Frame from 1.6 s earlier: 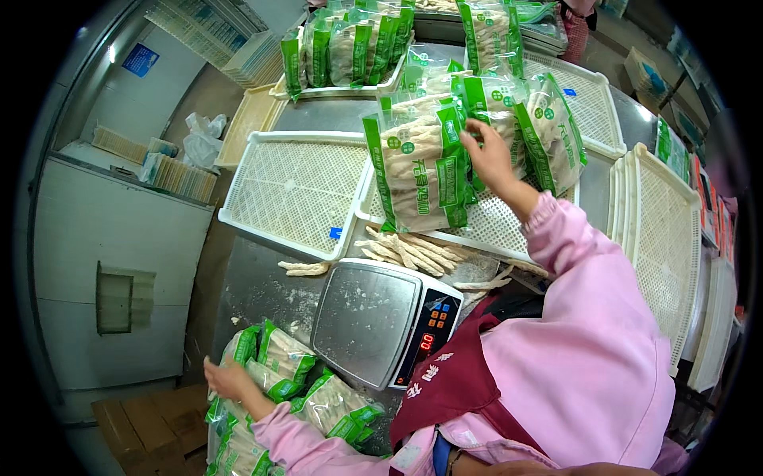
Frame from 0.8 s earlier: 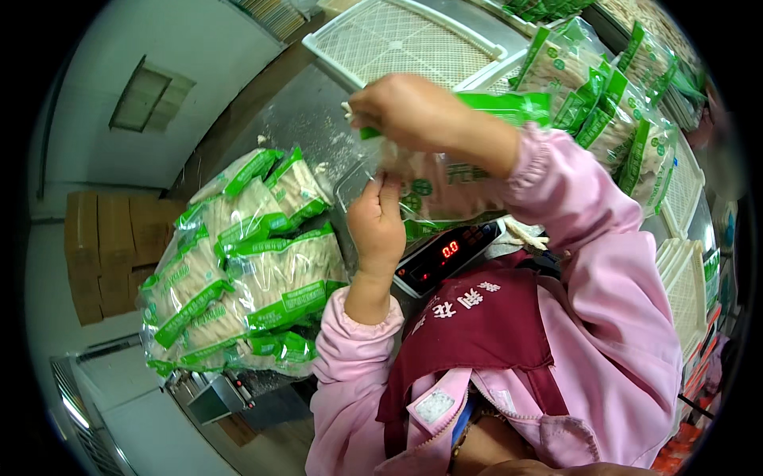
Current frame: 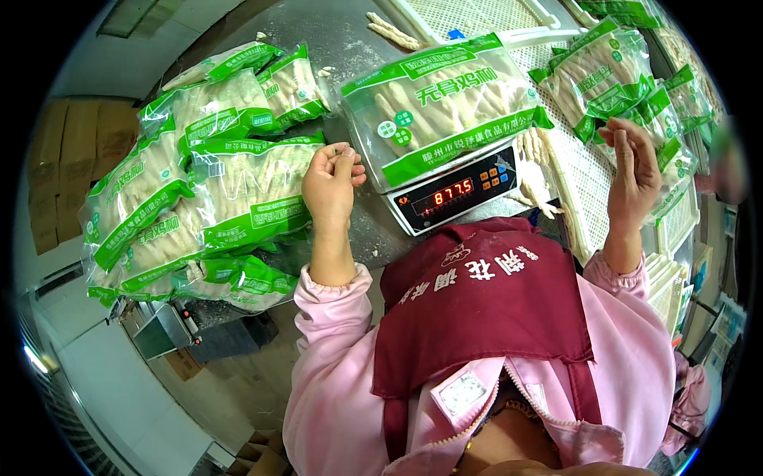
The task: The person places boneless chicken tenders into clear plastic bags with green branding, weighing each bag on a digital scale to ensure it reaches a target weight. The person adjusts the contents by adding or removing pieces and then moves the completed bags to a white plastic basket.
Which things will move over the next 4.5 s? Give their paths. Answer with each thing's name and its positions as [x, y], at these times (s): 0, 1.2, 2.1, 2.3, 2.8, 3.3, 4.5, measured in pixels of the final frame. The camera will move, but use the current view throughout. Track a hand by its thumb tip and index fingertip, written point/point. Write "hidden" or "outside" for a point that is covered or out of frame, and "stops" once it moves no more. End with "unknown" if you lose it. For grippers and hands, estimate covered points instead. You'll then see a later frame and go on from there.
long breaded chicken tender: hidden [554, 139] [551, 134] [545, 135] [516, 133] [457, 113] [384, 156]
left hand: [350, 150]/[349, 148] [422, 152]/[416, 133] [383, 136]/[383, 121] [360, 147]/[365, 135] [365, 139]/[371, 127] [427, 157]/[409, 133] [381, 179]/[378, 169]
right hand: [619, 137]/[616, 121] [547, 146]/[545, 145] [542, 134]/[534, 131] [546, 129]/[532, 129] [517, 131]/[500, 130] [454, 136]/[439, 120] [422, 165]/[414, 133]

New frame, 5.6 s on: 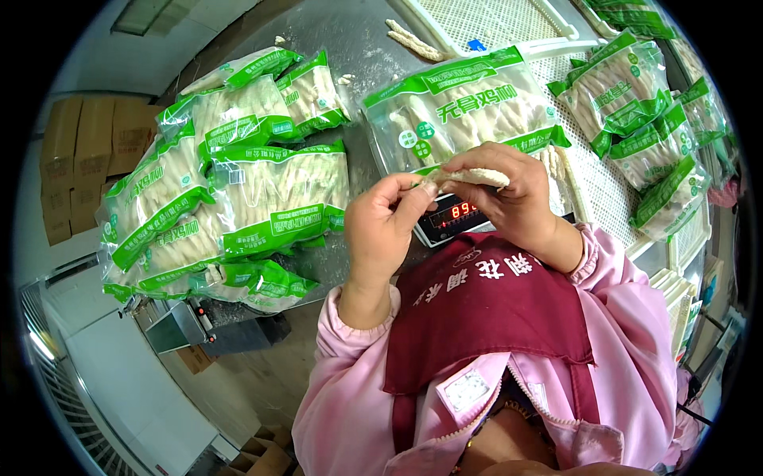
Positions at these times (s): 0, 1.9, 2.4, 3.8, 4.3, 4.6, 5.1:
green and clear bag of chicken tenders: [463, 113] [463, 113] [449, 126] [125, 70] [208, 128] hidden hidden
green and clear bag of chicken tenders: [672, 198] [672, 198] [672, 198] [672, 198] [672, 198] [672, 198] [686, 212]
left hand: [426, 190]/[430, 186] [370, 181]/[367, 171] [427, 192]/[409, 182] [79, 142]/[86, 111] [166, 137]/[166, 142] [150, 122]/[147, 130] [270, 38]/[264, 39]
right hand: [452, 189]/[452, 170] [552, 191]/[563, 184] [412, 85]/[411, 61] [587, 75]/[580, 68] [576, 102]/[575, 98] [603, 126]/[603, 126] [682, 169]/[682, 173]

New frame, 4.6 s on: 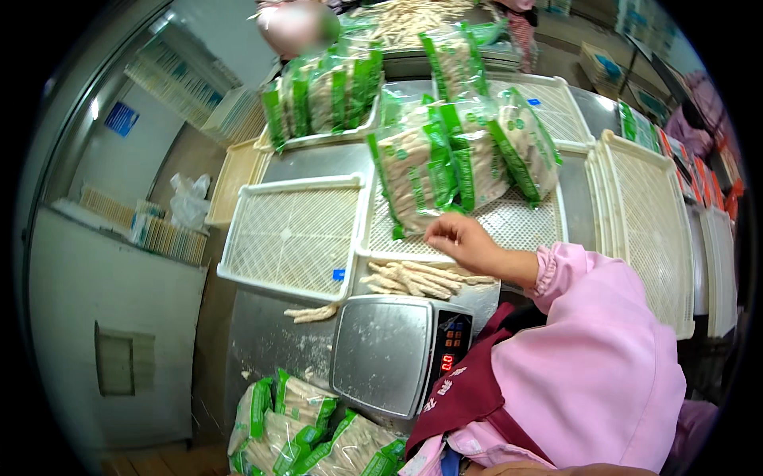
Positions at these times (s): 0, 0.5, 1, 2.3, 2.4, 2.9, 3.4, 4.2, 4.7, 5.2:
green and clear bag of chicken tenders: [527, 145] [532, 138] [434, 246] [393, 349] stops
breaded chicken tender: hidden hidden hidden hidden hidden [365, 376] [342, 436] [356, 398] [361, 397] [280, 372]
left hand: outside [247, 406]/[245, 407] [393, 325]/[397, 285] [384, 392]/[380, 388] [383, 387]/[378, 382] [380, 385]/[374, 384] [337, 440]/[334, 437] [355, 404]/[352, 403] [363, 393]/[363, 391] [303, 381]/[288, 383]
right hand: [429, 244]/[430, 241] [495, 130]/[499, 130] [483, 266]/[480, 259] [481, 241]/[470, 239] [480, 246]/[469, 243] [470, 254]/[459, 252] [465, 259]/[454, 256] [464, 260]/[453, 257] [466, 253]/[455, 251] [462, 258]/[452, 256]

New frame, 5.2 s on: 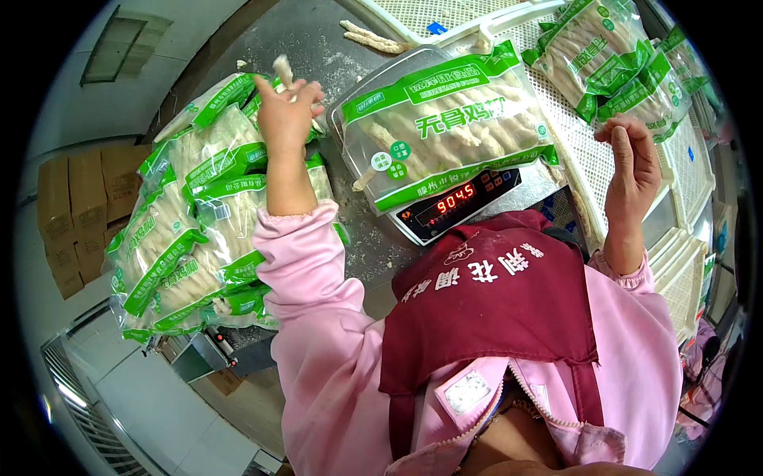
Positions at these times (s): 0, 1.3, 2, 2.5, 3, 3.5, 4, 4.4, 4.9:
green and clear bag of chicken tenders: [447, 127] [404, 174] [292, 273] [283, 276] stops
green and clear bag of chicken tenders: [650, 98] [650, 98] [650, 98] [650, 98] [653, 106] [586, 112] [438, 134] stops
breaded chicken tender: [284, 71] [342, 48] stops
small blue plastic tag: [436, 29] [436, 29] [436, 29] [436, 29] [436, 29] [436, 29] [436, 29] [462, 16] [498, 2]
left hand: [308, 84]/[287, 81] [367, 262]/[370, 258] [254, 310]/[238, 321] [267, 225]/[237, 223] [407, 112]/[382, 79] [552, 140]/[540, 109] [369, 158]/[365, 154] [367, 168]/[371, 169] [358, 156]/[364, 153]
right hand: [617, 134]/[612, 121] [308, 99]/[319, 104] [343, 186]/[344, 183] [671, 92]/[683, 100] [695, 111]/[689, 106] [530, 36]/[525, 23] [432, 9]/[435, 7] [432, 32]/[442, 23] outside

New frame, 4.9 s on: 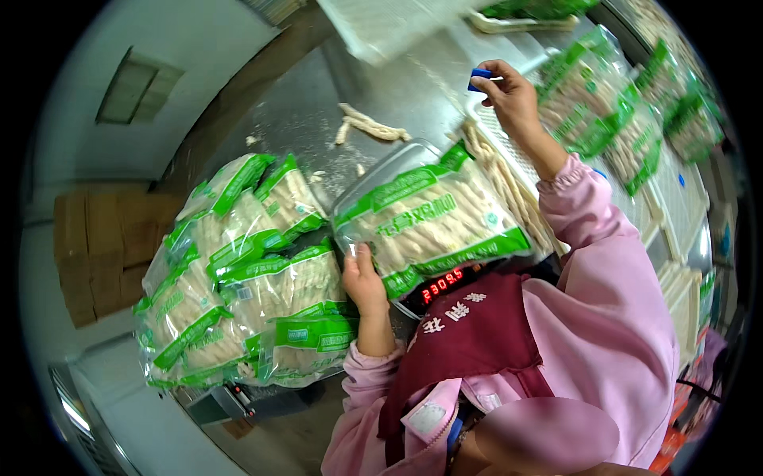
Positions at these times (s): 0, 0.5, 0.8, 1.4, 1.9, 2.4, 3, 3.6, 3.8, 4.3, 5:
green and clear bag of chicken tenders: [429, 224] [409, 215] [409, 212] [415, 217] [416, 208] [421, 204] stops
breaded chicken tender: hidden hidden hidden hidden hidden hidden hidden hidden [349, 237] [327, 244] [294, 254]
small blue plastic tag: [479, 80] [526, 298] [544, 283] hidden hidden hidden hidden hidden hidden hidden hidden
left hand: [360, 247]/[365, 242] [345, 240]/[349, 232] [350, 237]/[358, 228] [332, 247]/[339, 238] [374, 258]/[362, 239] [329, 280]/[325, 271] [343, 261]/[339, 253] [379, 235]/[368, 226] [366, 238]/[355, 232] [359, 236]/[350, 226] [281, 253]/[271, 253]
right hand: [472, 79]/[474, 72] [530, 298]/[528, 295] [543, 284]/[544, 282] [529, 288]/[527, 290] [496, 208]/[497, 187] [573, 192]/[575, 168] [582, 208]/[567, 209] [555, 211]/[543, 213] [553, 209]/[541, 213] [534, 221]/[526, 226] [550, 222]/[539, 225]

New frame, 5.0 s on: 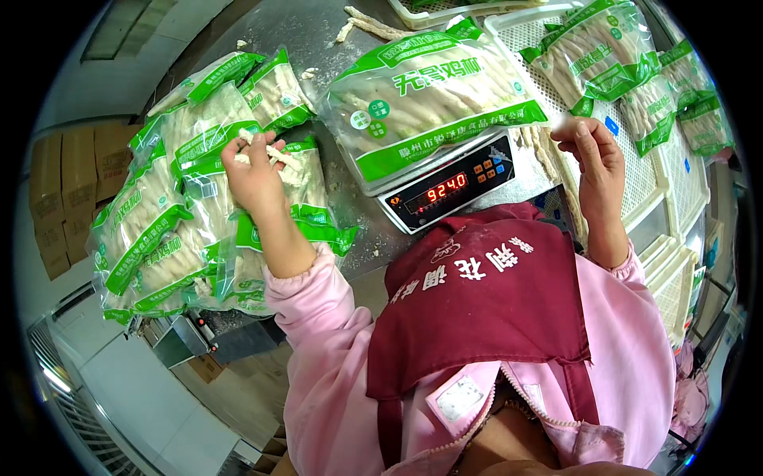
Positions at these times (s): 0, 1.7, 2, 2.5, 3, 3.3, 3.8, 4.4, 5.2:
green and clear bag of chicken tenders: [432, 101] [432, 101] [432, 101] [409, 105] [363, 93] [149, 251] [163, 255] stops
green and clear bag of chicken tenders: [590, 55] [590, 55] [590, 55] [590, 55] [590, 55] [590, 55] [590, 55] [587, 53] [445, 99]
breaded chicken tender: [272, 152] [326, 69] stops
left hand: [259, 135]/[247, 138] [309, 131]/[304, 122] [378, 161]/[353, 147] [385, 166]/[378, 175] [215, 204]/[245, 187] [111, 324]/[115, 302] [127, 302]/[115, 324] [284, 73]/[251, 43] [367, 144]/[362, 130]
right hand: [580, 127]/[567, 130] [571, 124]/[559, 130] [474, 74]/[471, 67] [329, 81]/[339, 70] outside outside [503, 41]/[502, 42] [640, 59]/[631, 58] [348, 81]/[349, 67]

